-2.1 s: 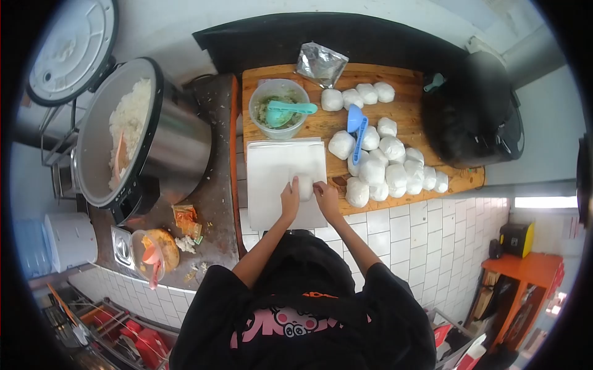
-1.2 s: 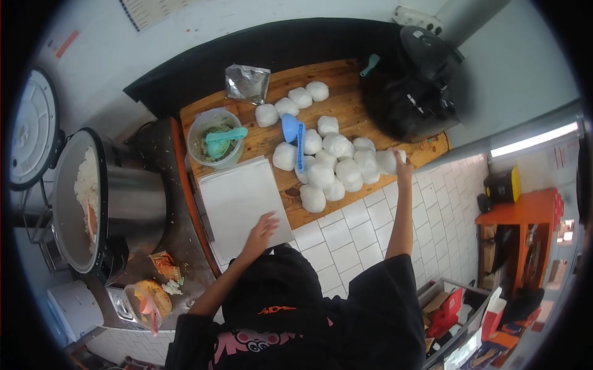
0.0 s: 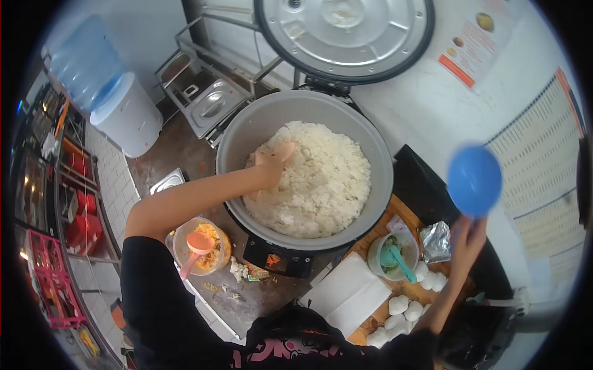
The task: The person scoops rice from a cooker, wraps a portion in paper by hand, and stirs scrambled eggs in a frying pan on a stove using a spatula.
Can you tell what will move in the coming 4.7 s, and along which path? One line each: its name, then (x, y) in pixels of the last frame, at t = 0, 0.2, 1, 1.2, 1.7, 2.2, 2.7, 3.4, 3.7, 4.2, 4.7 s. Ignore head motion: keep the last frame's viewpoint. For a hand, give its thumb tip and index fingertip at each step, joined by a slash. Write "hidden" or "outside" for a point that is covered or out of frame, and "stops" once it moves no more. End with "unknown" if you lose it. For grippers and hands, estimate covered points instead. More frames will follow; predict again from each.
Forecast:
blue plastic scoop: (473, 190) (329, 116) (271, 178) (270, 187) (272, 191) (294, 140) (267, 194) (309, 172) (314, 170) (321, 168) (320, 167)
pink rice paddle: (281, 154) (270, 129) (222, 198) (225, 194) (226, 194) (222, 193) (233, 186) (299, 154) (302, 147) (315, 145) (294, 142)
left hand: (272, 177)/(278, 167) (257, 160)/(262, 146) (236, 222)/(217, 212) (236, 220)/(217, 214) (234, 220)/(215, 216) (234, 221)/(216, 212) (232, 218)/(213, 212) (278, 181)/(261, 182) (281, 167)/(268, 166) (290, 169)/(280, 176) (271, 162)/(269, 154)
right hand: (466, 216)/(471, 204) (361, 129)/(362, 112) (285, 177)/(288, 170) (288, 192)/(294, 186) (292, 194)/(297, 193) (310, 142)/(308, 126) (285, 200)/(293, 198) (315, 182)/(314, 186) (324, 190)/(327, 195) (330, 177)/(331, 182) (331, 190)/(332, 194)

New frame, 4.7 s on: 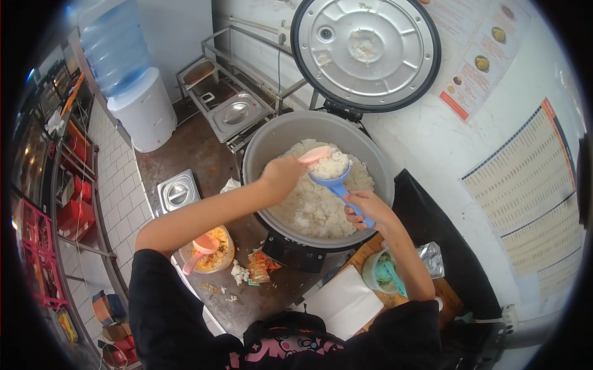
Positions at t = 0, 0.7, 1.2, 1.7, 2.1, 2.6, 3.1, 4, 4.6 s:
blue plastic scoop: (335, 179) (338, 178) (350, 175) (373, 310) (339, 310) (404, 312) (396, 298) stops
pink rice paddle: (312, 155) (327, 139) (302, 157) (288, 186) stops
left hand: (294, 170)/(293, 163) (308, 156)/(297, 160) (282, 171)/(280, 169) (348, 315)/(342, 320) (310, 325)/(321, 322) (316, 324)/(320, 323) (319, 316)/(330, 316) (316, 326)/(320, 321) (313, 319)/(321, 318)
right hand: (345, 197)/(346, 201) (352, 195)/(352, 200) (363, 203)/(358, 208) (373, 329)/(382, 320) (334, 333)/(347, 322) (389, 328)/(403, 321) (339, 342)/(344, 335) (350, 343)/(347, 340) (353, 348)/(352, 342)

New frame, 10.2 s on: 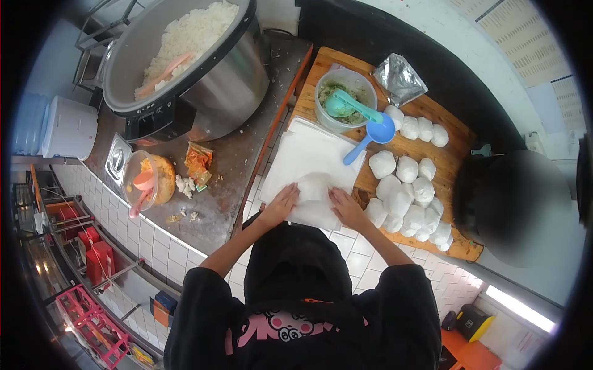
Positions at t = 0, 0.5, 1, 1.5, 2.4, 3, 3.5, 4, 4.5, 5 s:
white wrapping paper with rice portion: (313, 190) (311, 183) (329, 185) (326, 188) (375, 186) (414, 166) hidden hidden hidden hidden
left hand: (293, 202)/(297, 191) (295, 185)/(296, 177) (324, 192)/(321, 182) (325, 192)/(317, 191) (359, 171)/(356, 168) (194, 275)/(204, 273) (117, 285)/(120, 281) (140, 284)/(143, 284) (83, 231)/(86, 232) (71, 208)/(74, 209)
right hand: (337, 204)/(332, 192) (322, 179)/(321, 170) (334, 168)/(332, 162) (336, 168)/(334, 161) (378, 178)/(381, 182) (400, 159)/(415, 164) (112, 228)/(115, 224) (57, 235)/(60, 237) (29, 192)/(27, 198) (26, 171)/(26, 176)

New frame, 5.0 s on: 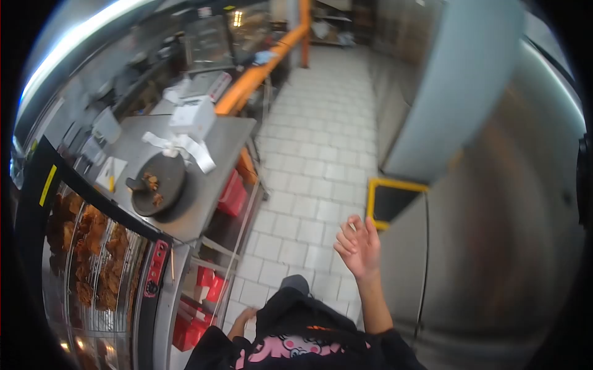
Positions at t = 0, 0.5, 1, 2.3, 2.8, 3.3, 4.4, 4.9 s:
left hand: (258, 310)/(258, 311) (282, 192)/(280, 194) (313, 105)/(312, 109) (317, 56)/(317, 57) (319, 43)/(318, 44) (309, 37)/(308, 38) (270, 27)/(270, 30) (248, 35)/(248, 36)
right hand: (370, 218)/(352, 221) (355, 91)/(345, 95) (349, 60)/(344, 62) (344, 51)/(346, 52) (343, 44)/(343, 45) (325, 33)/(325, 33) (268, 25)/(268, 26) (239, 29)/(240, 30)

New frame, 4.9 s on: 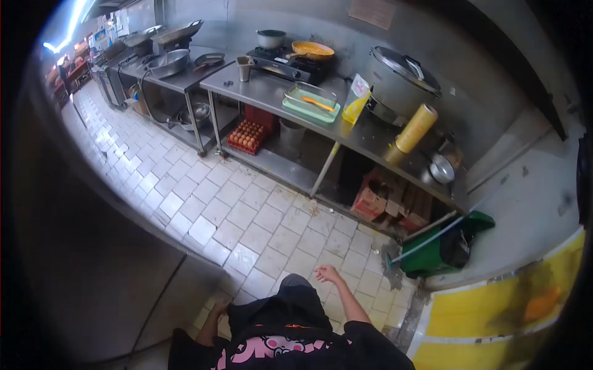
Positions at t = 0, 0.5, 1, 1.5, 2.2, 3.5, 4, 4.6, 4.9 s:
orange spatula: (317, 103) (317, 103) (311, 89) (317, 32) (311, 47) (316, 40) (312, 43) (312, 31) (316, 41)
left hand: (230, 301)/(226, 299) (258, 159)/(260, 160) (246, 98)/(248, 101) (291, 53)/(295, 59) stops
right hand: (318, 269)/(316, 271) (332, 107)/(334, 105) (323, 92)/(328, 92) (327, 31)/(327, 32) (312, 47)/(313, 47) (324, 37)/(325, 39) (317, 45)/(318, 45) (321, 27)/(322, 29) (324, 38)/(326, 40)

